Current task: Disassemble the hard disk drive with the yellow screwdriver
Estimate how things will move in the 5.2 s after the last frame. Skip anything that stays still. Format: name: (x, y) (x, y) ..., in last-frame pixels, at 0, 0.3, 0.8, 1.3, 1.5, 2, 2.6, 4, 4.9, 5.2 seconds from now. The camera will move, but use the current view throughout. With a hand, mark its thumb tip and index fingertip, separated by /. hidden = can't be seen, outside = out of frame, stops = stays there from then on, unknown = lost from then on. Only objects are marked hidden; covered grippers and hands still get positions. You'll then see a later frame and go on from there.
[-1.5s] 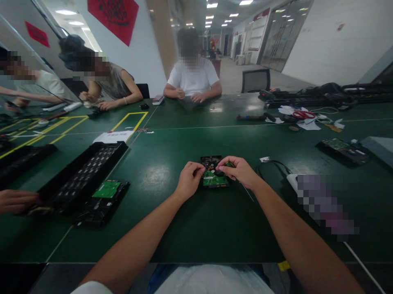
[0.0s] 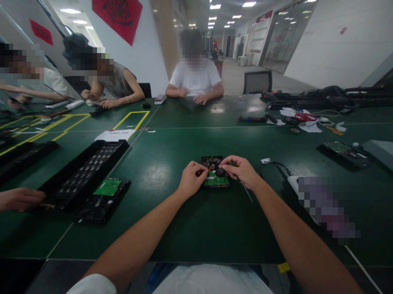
black hard disk drive with green circuit board: (215, 171) (215, 171) (215, 171) (215, 171) (215, 171) (215, 171) (213, 168) (214, 168) (212, 164) (212, 164)
yellow and black screwdriver: (241, 183) (241, 183) (241, 181) (239, 174) (239, 174) (240, 175) (227, 172) (196, 172) (191, 160) (196, 143)
left hand: (207, 171)/(208, 171) (207, 171)/(208, 170) (204, 168)/(205, 169) (207, 172)/(209, 173) (214, 183)/(214, 181) (216, 188)/(216, 182) (218, 186)/(219, 177) (200, 167)/(195, 165) (191, 157)/(186, 148) (199, 142)/(192, 127)
right hand: (222, 166)/(222, 164) (222, 166)/(223, 164) (223, 164)/(224, 162) (233, 158)/(229, 155) (232, 157)/(230, 155) (230, 154)/(232, 155) (229, 157)/(227, 152) (225, 162)/(228, 168) (218, 166)/(224, 157) (218, 166)/(223, 157)

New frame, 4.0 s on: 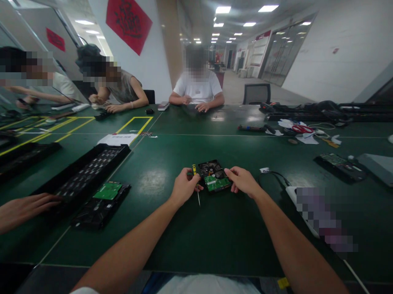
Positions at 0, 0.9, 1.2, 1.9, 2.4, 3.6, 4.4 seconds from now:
yellow and black screwdriver: (196, 179) (192, 167) (197, 150) (204, 150) stops
left hand: (200, 173)/(196, 172) (192, 163)/(187, 155) (201, 149)/(195, 135) (207, 154)/(207, 142) stops
right hand: (224, 170)/(227, 175) (218, 174)/(224, 165) stops

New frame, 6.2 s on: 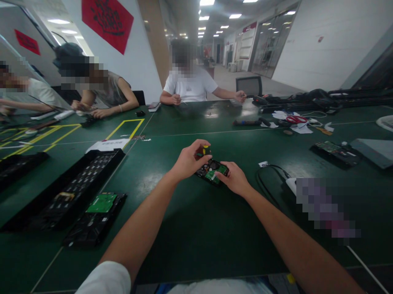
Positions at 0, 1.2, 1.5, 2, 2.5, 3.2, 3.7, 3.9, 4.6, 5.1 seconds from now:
yellow and black screwdriver: (204, 154) (203, 152) (205, 156) (204, 155) (206, 157) (206, 155) (204, 159) (206, 159) (205, 156) (209, 160)
left hand: (210, 157)/(209, 145) (208, 155)/(210, 144) (208, 148)/(210, 148) (206, 146)/(209, 151) (211, 149)/(215, 147) (206, 147)/(211, 148) (211, 150)/(215, 148) (209, 150)/(213, 149) (206, 147)/(211, 151) (213, 150)/(215, 152)
right hand: (217, 172)/(220, 162) (217, 172)/(220, 163) (217, 172)/(220, 163) (223, 168)/(224, 162) (224, 168)/(228, 168) (225, 168)/(228, 168) (226, 167)/(228, 167) (226, 167)/(228, 167) (225, 168)/(227, 167) (224, 170)/(226, 167)

